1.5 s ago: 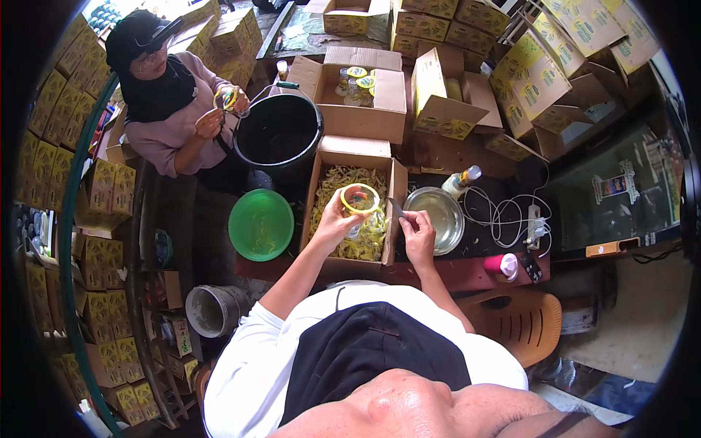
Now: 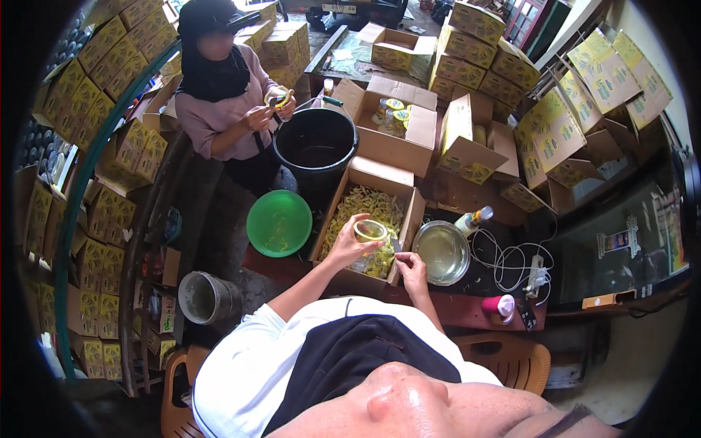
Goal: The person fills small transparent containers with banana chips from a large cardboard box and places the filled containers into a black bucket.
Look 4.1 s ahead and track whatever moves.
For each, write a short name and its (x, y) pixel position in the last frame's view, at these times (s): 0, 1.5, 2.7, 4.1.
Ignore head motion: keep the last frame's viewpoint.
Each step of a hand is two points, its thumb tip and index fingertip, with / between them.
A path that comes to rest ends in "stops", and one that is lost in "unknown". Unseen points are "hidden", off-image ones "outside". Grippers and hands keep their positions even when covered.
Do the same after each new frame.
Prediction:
small knife blade: (396, 247) (390, 238) (398, 232) (392, 231)
left hand: (382, 243)/(367, 216) (369, 232)/(368, 227) (379, 238)/(378, 234) (372, 244)/(377, 236)
right hand: (397, 261)/(396, 256) (390, 243)/(391, 238) (396, 240)/(397, 233) (399, 238)/(397, 233)

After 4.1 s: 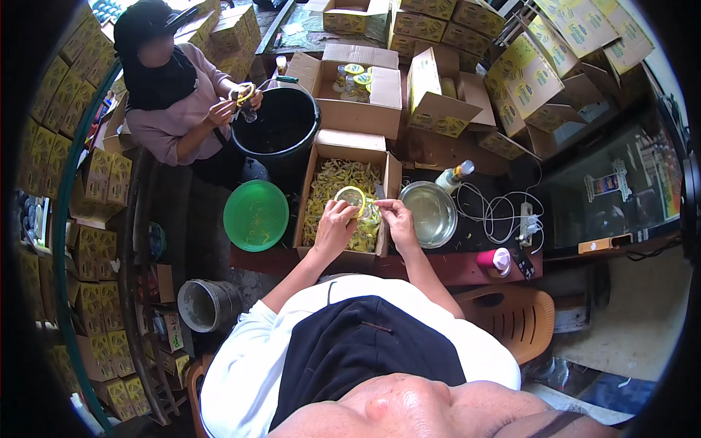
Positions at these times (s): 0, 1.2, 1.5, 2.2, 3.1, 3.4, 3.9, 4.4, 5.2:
open clear plastic cup with yellow rim: (355, 207) (352, 220) (345, 193) (343, 179) (352, 178) (360, 185) (364, 199) (376, 201) (355, 203)
small knife blade: (372, 201) (393, 205) (389, 200) (366, 208) (374, 197) (371, 207) stops
left hand: (353, 220)/(357, 210) (337, 210)/(343, 214) (326, 186)/(337, 189) (327, 181)/(343, 184) (340, 177)/(348, 189) (345, 183)/(355, 191) (352, 182)/(358, 195) (356, 197)/(364, 200) (357, 202)/(355, 198)
right hand: (380, 208)/(378, 203) (387, 221)/(389, 212) (387, 209)/(386, 205) (370, 216)/(370, 212) (375, 205)/(377, 201) (374, 214)/(374, 208) (381, 209)/(386, 202) (385, 209)/(390, 202) (378, 213)/(380, 211)

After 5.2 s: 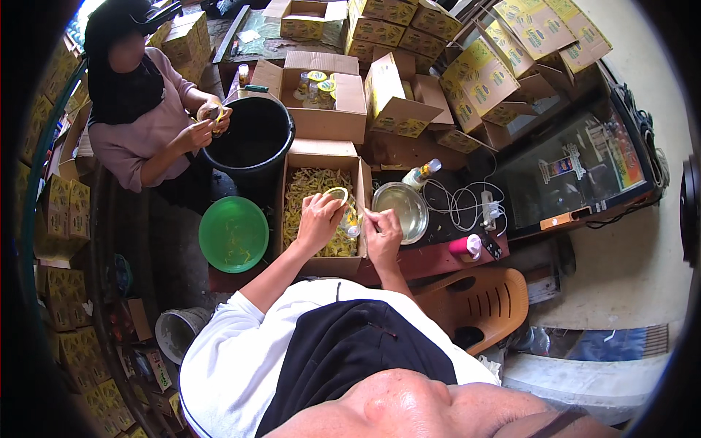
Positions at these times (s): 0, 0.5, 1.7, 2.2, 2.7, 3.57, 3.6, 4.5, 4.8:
open clear plastic cup with yellow rim: (343, 210) (344, 212) (328, 206) (323, 205) (321, 205) (354, 205) (356, 202) (321, 206) (332, 214)
small knife blade: (364, 211) (353, 209) (350, 208) (355, 213) (350, 209) (359, 216) (359, 216) (350, 206) (354, 206)
left hand: (345, 208)/(342, 205) (345, 211)/(343, 209) (328, 199)/(330, 201) (330, 197)/(331, 199) (330, 199)/(331, 201) (332, 198)/(339, 200) (335, 202)/(342, 199) (324, 199)/(324, 198) (334, 204)/(335, 205)

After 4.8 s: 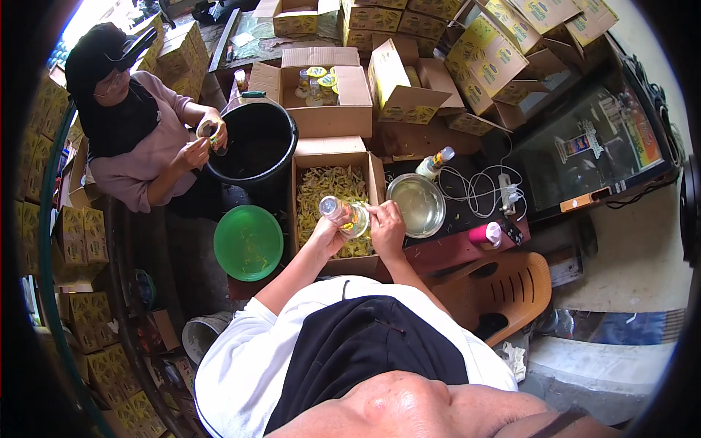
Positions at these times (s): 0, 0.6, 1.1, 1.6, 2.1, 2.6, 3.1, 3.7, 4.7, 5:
open clear plastic cup with yellow rim: (343, 216) (353, 221) (363, 224) (365, 228) (359, 220) (356, 212) (357, 224) (354, 236) (370, 199) (443, 149)
small knife blade: (365, 206) (373, 210) (400, 248) (380, 217) (384, 217) (378, 209) hidden hidden hidden (454, 153)
left hand: (344, 205)/(345, 206) (349, 205)/(355, 209) (343, 207)/(349, 211) (358, 227)/(358, 222) (353, 226)/(356, 220) (340, 228)/(354, 222) (334, 233)/(352, 225) (343, 230)/(355, 225) (335, 215)/(340, 210) (325, 215)/(330, 214)
right hand: (370, 213)/(370, 211) (373, 216)/(374, 212) (398, 250)/(400, 246) (386, 213)/(382, 216) (387, 209)/(383, 213) (382, 205)/(377, 205) (369, 214)/(363, 210) (363, 220)/(363, 222) (385, 206)/(389, 195) (452, 161)/(460, 151)

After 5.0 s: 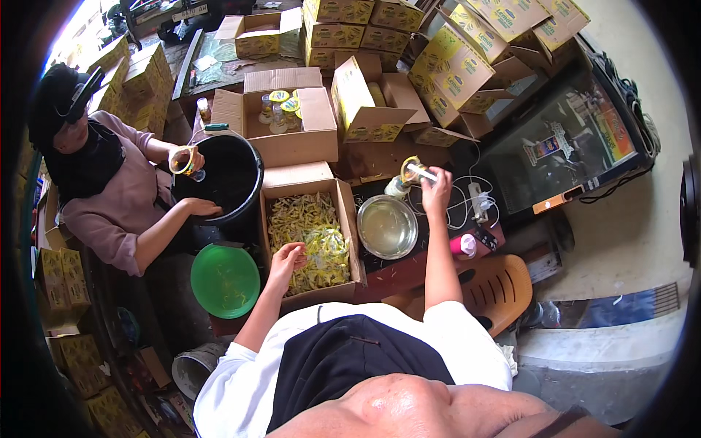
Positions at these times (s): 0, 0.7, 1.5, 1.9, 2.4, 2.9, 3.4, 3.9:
small knife blade: (424, 173) hidden hidden hidden hidden hidden hidden (363, 270)
sealed plastic cup with yellow lid: (290, 106) (290, 106) (290, 106) (290, 105) (285, 121) (349, 172) (338, 262) (305, 268)
left hand: (299, 246)/(303, 244) (286, 255)/(285, 243) (297, 255)/(289, 245) (301, 257)/(292, 249) (300, 253)/(291, 246) (298, 250)/(289, 240) (339, 282)/(330, 248) (316, 276)/(308, 258)
right hand: (423, 181)/(430, 170) (405, 181)/(410, 172) (305, 127)/(305, 113) (291, 124)/(291, 101) (293, 130)/(292, 114) (348, 177)/(363, 166) (328, 267)/(346, 246) (368, 267)/(370, 264)

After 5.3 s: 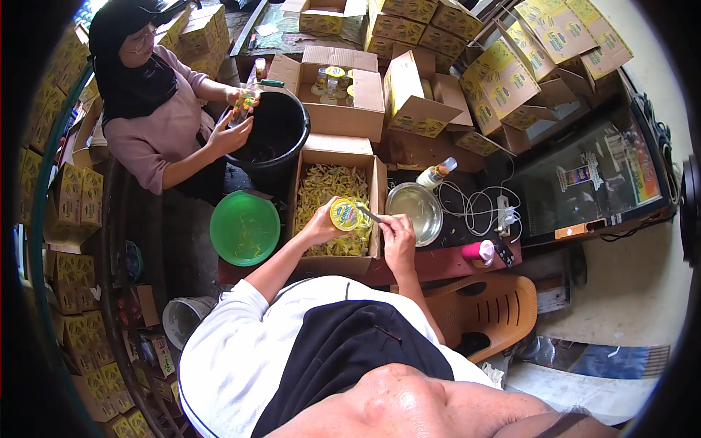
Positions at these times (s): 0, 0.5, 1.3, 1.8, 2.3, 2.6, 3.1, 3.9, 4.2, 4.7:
small knife blade: (369, 214) (360, 208) (357, 206) (363, 196) (354, 202) (351, 200) (346, 196) (351, 203) (353, 205) (362, 212)
left hand: (354, 234)/(347, 207) (358, 229)/(353, 203) (353, 223)/(349, 197) (352, 220)/(345, 196) (351, 222)/(344, 195) (355, 219)/(345, 194) (352, 216)/(340, 191) (350, 219)/(341, 194) (351, 222)/(343, 196) (354, 223)/(348, 196)
right hand: (383, 225)/(382, 220) (370, 216)/(364, 208) (370, 210)/(364, 205) (376, 206)/(373, 200) (367, 211)/(362, 203) (366, 209)/(360, 202) (363, 205)/(356, 199) (362, 211)/(360, 209) (363, 213)/(361, 210) (373, 218)/(371, 215)

